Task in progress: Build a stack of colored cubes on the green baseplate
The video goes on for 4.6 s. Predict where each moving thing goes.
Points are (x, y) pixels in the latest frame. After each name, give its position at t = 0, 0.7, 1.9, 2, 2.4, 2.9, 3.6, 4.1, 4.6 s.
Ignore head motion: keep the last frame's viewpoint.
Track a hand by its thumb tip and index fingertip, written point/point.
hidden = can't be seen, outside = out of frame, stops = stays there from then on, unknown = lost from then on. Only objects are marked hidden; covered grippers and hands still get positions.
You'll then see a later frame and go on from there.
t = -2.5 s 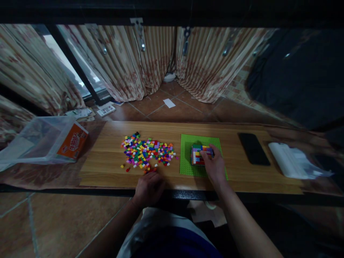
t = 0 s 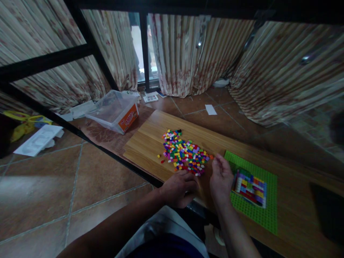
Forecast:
small purple brick: hidden hidden hidden hidden (208, 160) (251, 194) (257, 185) (254, 187) (254, 188)
right hand: (216, 162)/(215, 154) (209, 158)/(205, 159) (215, 165)/(210, 161) (211, 161)/(208, 157) (210, 162)/(206, 162) (252, 200)/(254, 196) (262, 190)/(254, 184) (256, 187)/(257, 176) (259, 188)/(263, 179)

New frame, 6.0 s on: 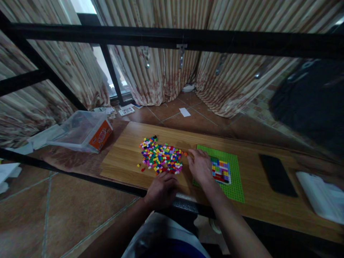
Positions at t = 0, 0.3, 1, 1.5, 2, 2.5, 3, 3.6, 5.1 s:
small orange brick: (185, 154) (185, 153) (234, 181) (224, 172) (223, 172) hidden hidden hidden hidden
left hand: (176, 189)/(179, 188) (176, 189)/(180, 187) (175, 188)/(180, 186) (176, 188)/(180, 187) (176, 188)/(180, 186) (176, 188)/(180, 187) (176, 188)/(179, 187) (176, 188)/(179, 187) (145, 172)/(147, 163)
right hand: (190, 156)/(188, 152) (186, 155)/(184, 155) (231, 181)/(231, 177) (223, 174)/(223, 170) (221, 173)/(222, 169) (225, 168)/(227, 165) (223, 169)/(225, 164) (252, 190)/(250, 186) unknown

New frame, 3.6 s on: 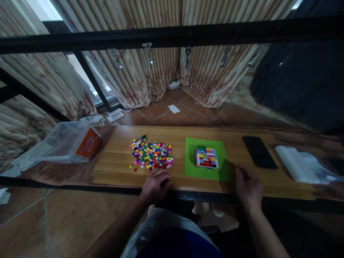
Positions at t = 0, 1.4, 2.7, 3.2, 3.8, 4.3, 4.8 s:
small black brick: (144, 136) (144, 136) (144, 139) (167, 146) (203, 158) (208, 158) (208, 159)
left hand: (169, 182)/(171, 180) (138, 172)/(140, 163) (140, 141)/(142, 137) (151, 135)/(154, 137) (201, 158)/(206, 158) (206, 158)/(209, 158) (205, 158)/(209, 158)

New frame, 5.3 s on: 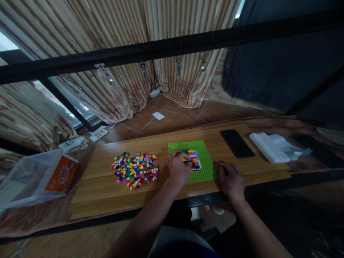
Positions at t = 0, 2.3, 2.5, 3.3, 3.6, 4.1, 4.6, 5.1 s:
small dark green brick: (128, 157) (128, 157) (128, 156) (127, 152) (145, 160) (181, 182) (185, 188) (197, 177)
left hand: (188, 163)/(190, 161) (123, 159)/(128, 155) (126, 161)/(129, 159) (127, 156)/(130, 153) (145, 163)/(146, 158) (181, 185)/(177, 180) (187, 192)/(184, 188) (183, 188)/(183, 185)

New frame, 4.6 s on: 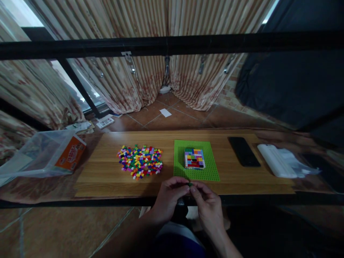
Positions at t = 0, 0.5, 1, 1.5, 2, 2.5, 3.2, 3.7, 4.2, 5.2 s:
small dark green brick: (190, 185) (201, 176) (194, 161) (192, 161) hidden hidden hidden hidden (194, 162) (194, 162)
left hand: (192, 189)/(189, 185) (187, 185)/(186, 182) (181, 186)/(181, 183) stops
right hand: (191, 187)/(189, 186) (201, 177)/(199, 178) (195, 159)/(193, 160) (195, 160)/(191, 162) (198, 162)/(192, 164) (197, 162)/(193, 164) (203, 167)/(194, 163) (201, 167)/(193, 163) (206, 163)/(205, 164) (197, 161)/(201, 161)

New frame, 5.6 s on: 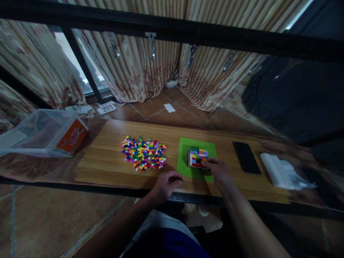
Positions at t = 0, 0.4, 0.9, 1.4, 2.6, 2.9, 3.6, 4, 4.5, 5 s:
small yellow brick: hidden hidden hidden (165, 162) (167, 192) (173, 192) (203, 161) stops
left hand: (184, 183)/(183, 180) (159, 180)/(161, 176) (143, 175)/(145, 174) (144, 175)/(147, 172) (166, 194)/(169, 196) (172, 194)/(175, 199) (163, 178)/(165, 177) stops
right hand: (201, 161)/(207, 162) (210, 173)/(212, 174) (172, 171)/(168, 170) (165, 161)/(163, 161) (169, 194)/(167, 188) (173, 194)/(173, 185) (206, 165)/(203, 163) (203, 165)/(202, 162) (202, 164)/(202, 162) (204, 164)/(205, 162)

